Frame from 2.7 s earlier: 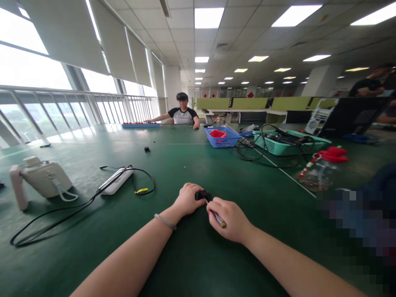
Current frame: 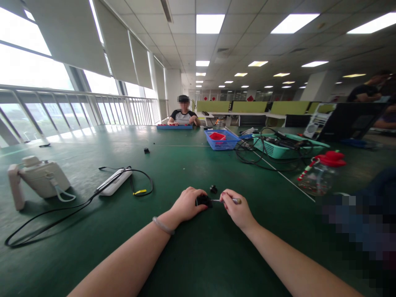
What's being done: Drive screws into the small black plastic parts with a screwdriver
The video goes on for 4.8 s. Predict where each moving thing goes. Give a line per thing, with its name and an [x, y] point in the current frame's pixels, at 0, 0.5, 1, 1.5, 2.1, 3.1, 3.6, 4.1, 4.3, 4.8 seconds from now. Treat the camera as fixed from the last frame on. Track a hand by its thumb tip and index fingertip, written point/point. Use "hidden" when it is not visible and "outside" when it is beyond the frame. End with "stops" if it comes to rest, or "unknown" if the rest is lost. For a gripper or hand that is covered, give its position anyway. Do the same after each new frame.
silver screwdriver: [225, 200] [223, 205] [220, 213] [217, 218] [229, 199] [232, 191] [227, 193] [221, 197] [230, 191] [231, 190]
black plastic housing: [204, 200] [204, 201] [204, 201] [204, 201] [203, 201] [204, 199] [205, 201] [198, 199] [201, 202] [180, 221]
small black plastic insert: [213, 190] [213, 190] [213, 190] [213, 190] [213, 190] [213, 190] [212, 192] [202, 197] hidden hidden
left hand: [207, 208]/[208, 196] [207, 208]/[207, 196] [206, 208]/[207, 195] [205, 208]/[208, 195] [207, 208]/[208, 196] [200, 191]/[203, 183] [204, 197]/[204, 190] [202, 203]/[203, 187] [206, 205]/[209, 194] [185, 223]/[189, 217]
right hand: [222, 194]/[221, 203] [218, 201]/[218, 210] [216, 207]/[217, 215] [213, 217]/[212, 222] [225, 193]/[224, 204] [229, 188]/[227, 193] [223, 191]/[221, 194] [219, 194]/[215, 196] [229, 186]/[225, 190] [231, 186]/[227, 190]

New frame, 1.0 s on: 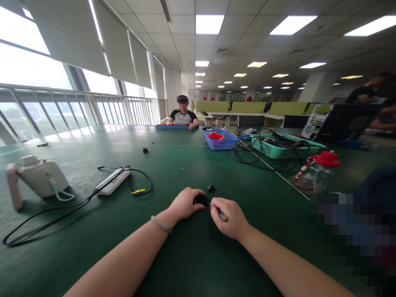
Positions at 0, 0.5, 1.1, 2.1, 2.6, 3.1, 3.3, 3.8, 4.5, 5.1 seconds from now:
silver screwdriver: [217, 211] [214, 217] [226, 198] [229, 190] [224, 193] [218, 196] [227, 190] [228, 189] [226, 192] [225, 192]
black plastic housing: [202, 200] [202, 200] [201, 200] [202, 199] [202, 200] [196, 198] [199, 201] [178, 219] [107, 215] [108, 217]
small black plastic insert: [211, 189] [211, 189] [211, 189] [211, 189] [209, 191] [200, 197] hidden hidden hidden hidden
left hand: [204, 207]/[205, 195] [203, 207]/[206, 195] [204, 207]/[206, 195] [198, 191]/[201, 182] [201, 196]/[202, 189] [200, 202]/[201, 186] [204, 204]/[206, 193] [183, 221]/[187, 215] [102, 205]/[107, 200] [110, 206]/[105, 206]
right hand: [213, 206]/[214, 214] [210, 216]/[210, 221] [222, 192]/[221, 203] [226, 187]/[224, 192] [220, 191]/[218, 193] [216, 193]/[213, 195] [227, 186]/[222, 189] [229, 185]/[224, 189] [225, 186]/[222, 190] [225, 187]/[221, 190]

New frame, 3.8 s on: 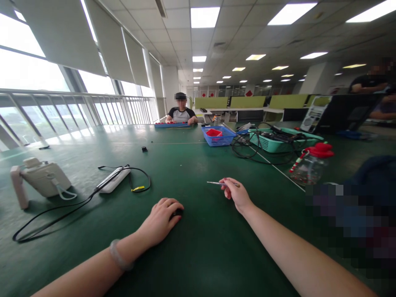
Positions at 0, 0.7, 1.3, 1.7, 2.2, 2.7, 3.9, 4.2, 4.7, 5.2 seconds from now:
silver screwdriver: [223, 183] [221, 185] [221, 185] [221, 185] [222, 184] [221, 184] [221, 184] [217, 190] [213, 208] [209, 212]
black plastic housing: [176, 213] [108, 211] [109, 212] [109, 212] [109, 212] [109, 212] hidden hidden hidden hidden
black plastic housing: hidden hidden hidden hidden hidden hidden [123, 211] [186, 196] [199, 196] [199, 196]
left hand: [180, 214]/[184, 209] [102, 202]/[107, 197] [111, 202]/[106, 203] [111, 202]/[106, 204] [113, 204]/[109, 206] [92, 210]/[88, 216] [127, 212]/[128, 205] [187, 198]/[189, 190] [199, 202]/[202, 189] [200, 199]/[202, 189]
right hand: [223, 179]/[219, 183] [220, 180]/[217, 184] [220, 181]/[217, 184] [220, 181]/[217, 184] [221, 181]/[218, 183] [221, 181]/[218, 184] [219, 182]/[217, 183] [212, 190]/[211, 195] [206, 207]/[209, 214] [202, 212]/[207, 216]

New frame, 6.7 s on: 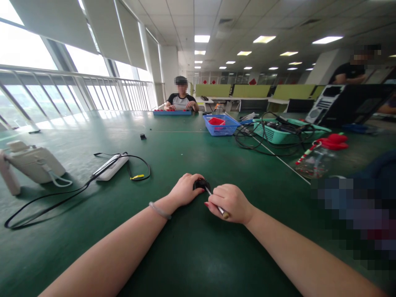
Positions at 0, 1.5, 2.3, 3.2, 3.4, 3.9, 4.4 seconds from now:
silver screwdriver: [216, 202] [211, 184] [218, 185] [217, 185] [217, 185] [220, 181] [224, 179]
right hand: [207, 202]/[213, 205] [210, 190]/[206, 185] [213, 184]/[212, 187] [212, 184]/[212, 188] [212, 184]/[212, 188] [216, 179]/[214, 184] [221, 175]/[219, 182]

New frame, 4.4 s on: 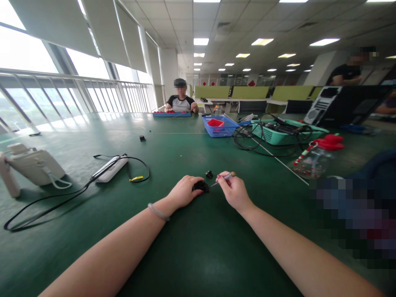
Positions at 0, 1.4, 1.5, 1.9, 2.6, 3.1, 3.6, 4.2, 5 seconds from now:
silver screwdriver: [222, 180] [215, 185] [217, 183] [228, 173] [227, 172] [228, 174] [230, 173] stops
black plastic housing: [200, 186] [200, 186] [201, 184] [201, 187] [198, 185] [199, 186] [204, 188] [207, 190] [92, 206]
small black plastic insert: [209, 174] [209, 174] [209, 174] [209, 174] [209, 174] [203, 181] [213, 183] [212, 189] [79, 187]
left hand: [202, 191]/[204, 180] [204, 191]/[206, 180] [204, 189]/[206, 178] [194, 182]/[199, 176] [201, 186]/[202, 181] [206, 192]/[205, 176] [209, 193]/[211, 177] [211, 195]/[213, 188] [83, 192]/[85, 178]
right hand: [218, 176]/[217, 183] [212, 184]/[210, 188] [213, 182]/[211, 186] [226, 170]/[223, 173] [224, 172]/[221, 173] [227, 171]/[224, 174] [230, 169]/[226, 172] stops

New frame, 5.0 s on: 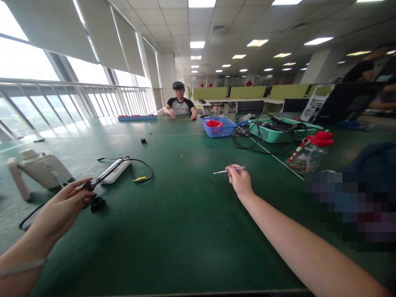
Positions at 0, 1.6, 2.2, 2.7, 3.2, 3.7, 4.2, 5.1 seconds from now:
silver screwdriver: [229, 171] hidden hidden [228, 171] [228, 170] [227, 171] [227, 171] [219, 173]
black plastic housing: hidden hidden hidden hidden hidden hidden [99, 196] [180, 185]
left hand: [92, 192]/[93, 179] [93, 203]/[100, 192] [99, 202]/[107, 193] [97, 202]/[104, 193] [99, 206]/[107, 197] unknown

